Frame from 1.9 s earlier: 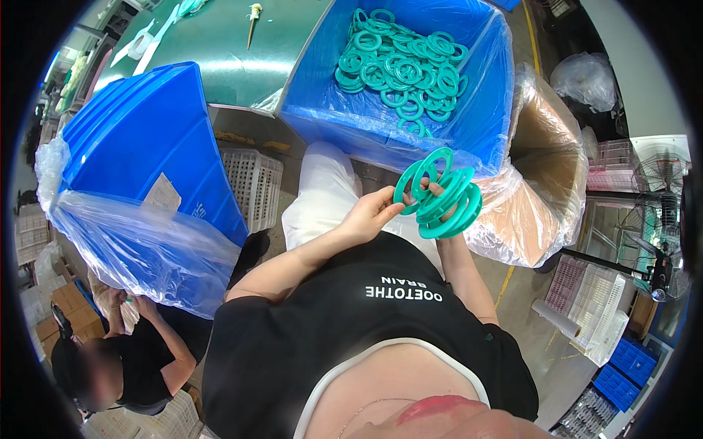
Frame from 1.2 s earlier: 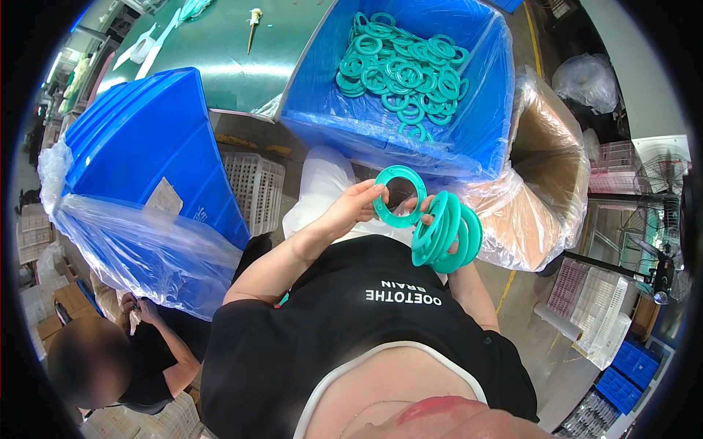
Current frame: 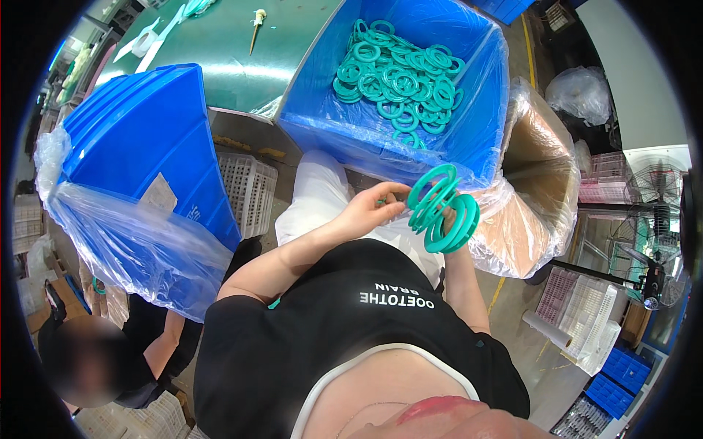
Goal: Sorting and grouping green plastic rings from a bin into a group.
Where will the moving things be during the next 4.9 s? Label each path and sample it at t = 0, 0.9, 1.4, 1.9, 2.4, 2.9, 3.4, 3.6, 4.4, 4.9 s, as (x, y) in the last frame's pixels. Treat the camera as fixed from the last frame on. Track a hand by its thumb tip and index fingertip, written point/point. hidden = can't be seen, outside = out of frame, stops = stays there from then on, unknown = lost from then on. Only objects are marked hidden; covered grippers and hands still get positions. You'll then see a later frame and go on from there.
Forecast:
bunch of green plastic rings: (446, 215) (446, 231) (475, 224) (457, 216) (451, 240) (454, 244) (451, 245) (470, 237) (439, 217) (439, 234)
green plastic ring: (431, 187) (401, 195) (451, 179) hidden hidden hidden hidden hidden hidden hidden
green plastic ring: hidden hidden hidden hidden (422, 224) (417, 236) (413, 235) (447, 215) hidden hidden
green plastic ring: hidden hidden hidden hidden hidden hidden hidden hidden (424, 200) (405, 186)
left hand: (401, 205)/(408, 197) (386, 189)/(383, 197) (379, 180)/(380, 193) (398, 195)/(406, 197) (401, 207)/(404, 219) (403, 200)/(415, 217) (407, 215)/(404, 227) (401, 200)/(400, 209) (416, 207)/(422, 207) (388, 176)/(381, 175)
right hand: (439, 198)/(436, 189) (424, 210)/(422, 210) (465, 202)/(462, 198) (440, 200)/(432, 191) (447, 218)/(444, 212) (451, 235)/(441, 224) (434, 225)/(435, 222) (473, 214)/(468, 206) (433, 198)/(430, 190) (421, 208)/(418, 216)

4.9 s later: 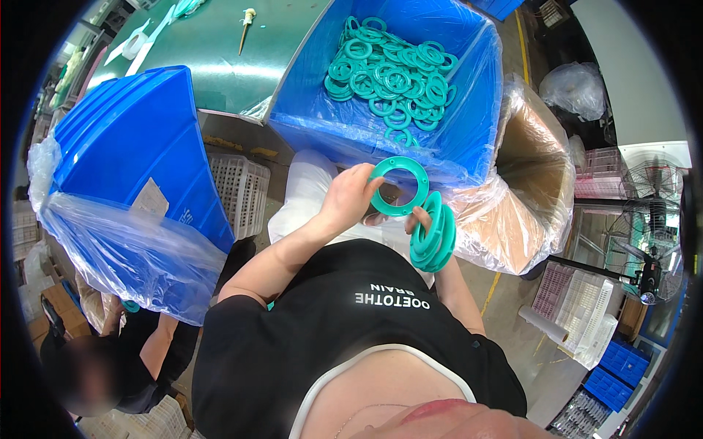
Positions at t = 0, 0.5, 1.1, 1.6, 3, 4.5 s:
bunch of green plastic rings: (433, 233) (481, 208) (429, 224) (419, 234) (413, 229) (437, 223)
green plastic ring: (398, 185) (522, 163) hidden hidden hidden hidden
green plastic ring: hidden hidden (408, 198) (393, 196) hidden hidden
green plastic ring: hidden hidden hidden hidden (380, 214) (392, 199)
left hand: (380, 176)/(373, 175) (383, 189)/(389, 194) (395, 195)/(396, 201) (351, 172)/(352, 179) (368, 209)/(366, 215) (375, 178)/(389, 193)
right hand: (415, 208)/(412, 216) (474, 186)/(471, 179) (420, 198)/(419, 194) (410, 202)/(412, 201) (396, 207)/(396, 202) (428, 189)/(410, 183)

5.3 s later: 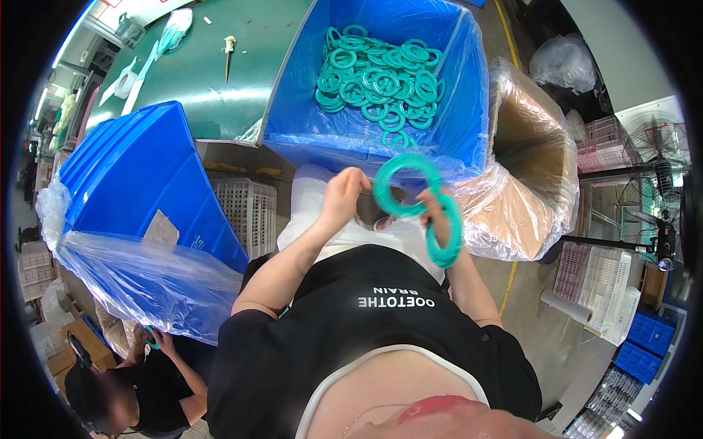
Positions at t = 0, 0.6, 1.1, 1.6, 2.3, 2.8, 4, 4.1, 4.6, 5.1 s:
bunch of green plastic rings: (444, 228) (423, 221) (440, 232) (485, 222) (434, 221) (436, 229) (420, 226) (415, 232) (413, 231) (523, 160)
green plastic ring: hidden (413, 215) (403, 211) (496, 173) hidden hidden hidden hidden hidden hidden
green plastic ring: hidden hidden hidden hidden (431, 219) (412, 227) hidden hidden hidden hidden
left hand: (361, 177)/(361, 182) (403, 209)/(409, 214) (390, 204)/(390, 208) (369, 174)/(372, 185) (405, 209)/(405, 211) (395, 203)/(401, 217) (409, 198)/(410, 206) (412, 205)/(408, 215) (407, 202)/(404, 201) (294, 98)/(295, 117)
right hand: (433, 192)/(425, 198) (413, 196)/(413, 193) (415, 204)/(416, 212) (487, 188)/(469, 183) (423, 187)/(403, 193) (404, 202)/(396, 198) (381, 230)/(385, 252) (376, 236)/(384, 258) (374, 242)/(386, 262) (527, 161)/(513, 148)

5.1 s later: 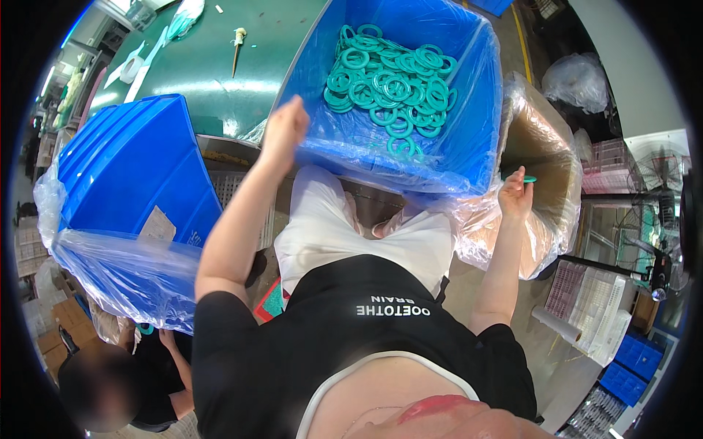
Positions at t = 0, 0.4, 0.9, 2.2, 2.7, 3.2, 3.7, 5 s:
bunch of green plastic rings: hidden hidden (397, 154) (386, 149) (380, 156) (376, 126) (382, 106) (375, 115)
left hand: (299, 102)/(299, 121) (280, 67)/(271, 77) (279, 64)/(268, 73) (282, 65)/(271, 73) stops
right hand: (532, 181)/(519, 167) (426, 111)/(424, 112) (409, 158)/(415, 150) (394, 146)/(390, 142) (387, 150)/(386, 141) (379, 123)/(388, 115) (387, 101)/(385, 92) (378, 112)/(389, 103)

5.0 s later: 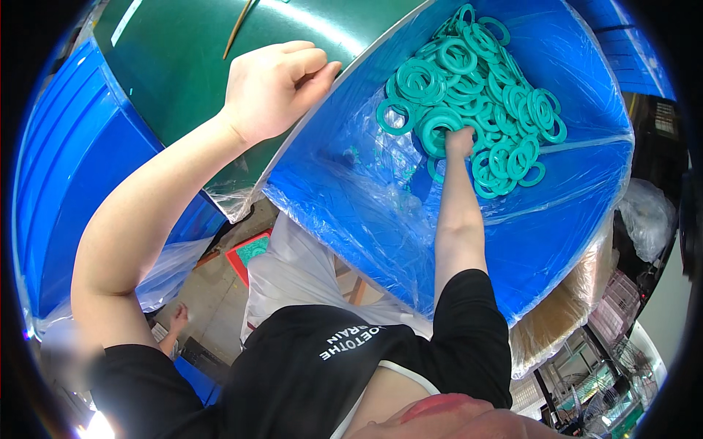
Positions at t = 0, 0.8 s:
bunch of green plastic rings: (443, 132) (506, 169)
right hand: (449, 131)/(467, 128) (485, 157)/(475, 147)

